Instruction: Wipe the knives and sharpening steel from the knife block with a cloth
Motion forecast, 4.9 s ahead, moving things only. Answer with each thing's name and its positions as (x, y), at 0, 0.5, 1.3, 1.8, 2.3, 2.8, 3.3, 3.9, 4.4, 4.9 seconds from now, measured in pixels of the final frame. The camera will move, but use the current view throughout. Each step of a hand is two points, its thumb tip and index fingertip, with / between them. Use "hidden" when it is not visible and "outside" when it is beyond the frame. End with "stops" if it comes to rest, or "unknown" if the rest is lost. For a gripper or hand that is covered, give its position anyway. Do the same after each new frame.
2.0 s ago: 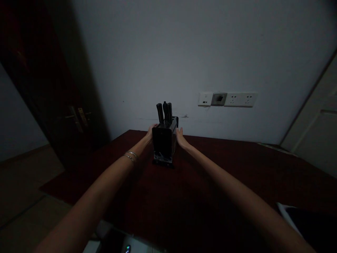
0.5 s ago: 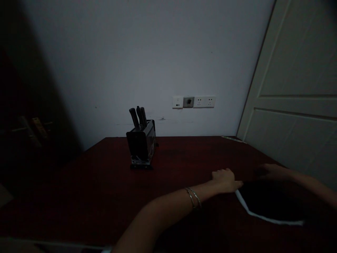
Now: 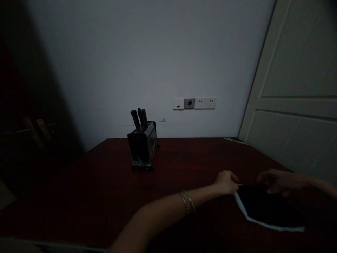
black and white cloth: (269, 207) (209, 192) (141, 187) (137, 189) (140, 188) (130, 183) stops
left hand: (236, 188)/(239, 183) (190, 173)/(195, 168) (130, 188)/(135, 179) (125, 197)/(136, 180) (126, 197)/(138, 181) (169, 170)/(171, 163) (180, 161)/(178, 155) (179, 159)/(177, 153) stops

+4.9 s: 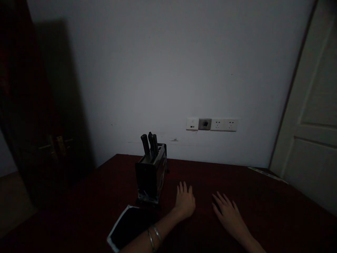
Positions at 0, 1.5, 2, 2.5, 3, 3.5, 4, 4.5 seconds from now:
left hand: (194, 196)/(190, 186) (148, 144)/(147, 139) (149, 142)/(149, 140) stops
right hand: (214, 206)/(213, 195) (218, 213)/(212, 206) (218, 215)/(212, 206) (217, 213)/(212, 204) (217, 212)/(212, 204) (219, 214)/(212, 206) (217, 211)/(212, 205) (216, 210)/(212, 202)

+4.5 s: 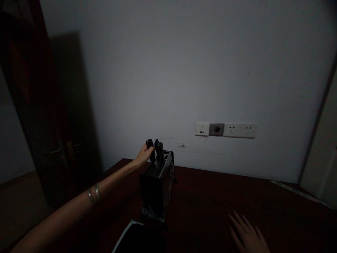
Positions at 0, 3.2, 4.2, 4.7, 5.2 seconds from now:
cleaver with black handle: (151, 153) (138, 113) (223, 192) (216, 200) (219, 205)
left hand: (154, 149)/(154, 148) (138, 73)/(136, 67) (226, 189)/(232, 187) (242, 240)/(252, 244) outside
right hand: (235, 237)/(228, 223) (232, 229)/(228, 218) (244, 192)/(241, 201) (229, 202)/(228, 218) (223, 208)/(227, 226)

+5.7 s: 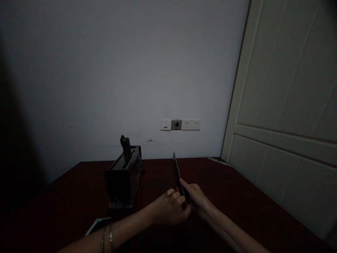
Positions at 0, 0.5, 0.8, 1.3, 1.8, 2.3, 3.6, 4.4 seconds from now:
black and white cloth: (99, 226) (99, 226) (99, 226) (100, 246) (146, 206) (178, 170) (178, 186) (181, 183)
cleaver with black handle: (179, 179) (190, 183) (185, 186) (184, 192) (182, 196) (182, 202) (183, 204) (186, 206)
left hand: (182, 211)/(187, 210) outside/(140, 242) outside/(124, 231) (114, 252)/(129, 232) (142, 181)/(144, 177) (177, 172)/(181, 165) (185, 203)/(189, 187) (189, 203)/(192, 184)
right hand: (178, 178)/(180, 192) (189, 181)/(189, 192) (189, 186)/(188, 196) (190, 194)/(190, 201) (191, 200)/(189, 207) (190, 205)/(188, 214) (192, 204)/(190, 216) (195, 203)/(190, 216)

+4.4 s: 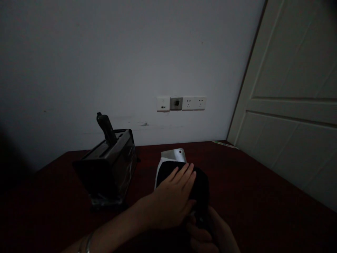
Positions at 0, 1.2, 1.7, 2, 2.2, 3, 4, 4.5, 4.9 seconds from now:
black and white cloth: (184, 183) (179, 182) (176, 175) (172, 161) (172, 163) (181, 179) (182, 179) (181, 177) (169, 156)
cleaver with black handle: (191, 209) (188, 210) (185, 208) (182, 204) (182, 204) (190, 205) (190, 204) (188, 205) (182, 200)
left hand: (195, 203)/(198, 175) (191, 198)/(193, 171) (187, 189)/(188, 163) (177, 170)/(176, 152) (178, 173)/(176, 154) (189, 192)/(186, 166) (189, 192)/(187, 167) (187, 191)/(186, 165) (171, 164)/(169, 148)
right hand: (206, 206)/(197, 224) (203, 207)/(196, 226) (199, 207)/(194, 231) (195, 208)/(192, 233) (197, 208)/(194, 231) (204, 207)/(202, 225) (205, 203)/(204, 222) (205, 207)/(202, 227) (200, 208)/(199, 232)

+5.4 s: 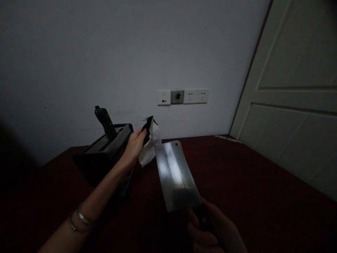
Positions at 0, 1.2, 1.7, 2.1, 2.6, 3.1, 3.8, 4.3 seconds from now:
black and white cloth: (150, 141) (156, 219) (152, 240) outside stops
cleaver with black handle: (182, 190) (194, 186) (192, 185) (189, 185) (183, 180) (175, 183) (177, 181) (176, 185)
left hand: (148, 130)/(153, 129) (159, 201)/(169, 182) outside/(189, 245) (173, 225)/(183, 236) (164, 193)/(173, 216) (156, 186)/(162, 209) (171, 188)/(181, 205) unknown
right hand: (201, 200)/(200, 224) (204, 193)/(203, 206) (204, 192)/(202, 207) (199, 192)/(196, 207) (188, 185)/(186, 205) (180, 191)/(175, 205) (178, 190)/(172, 197) (178, 194)/(173, 200)

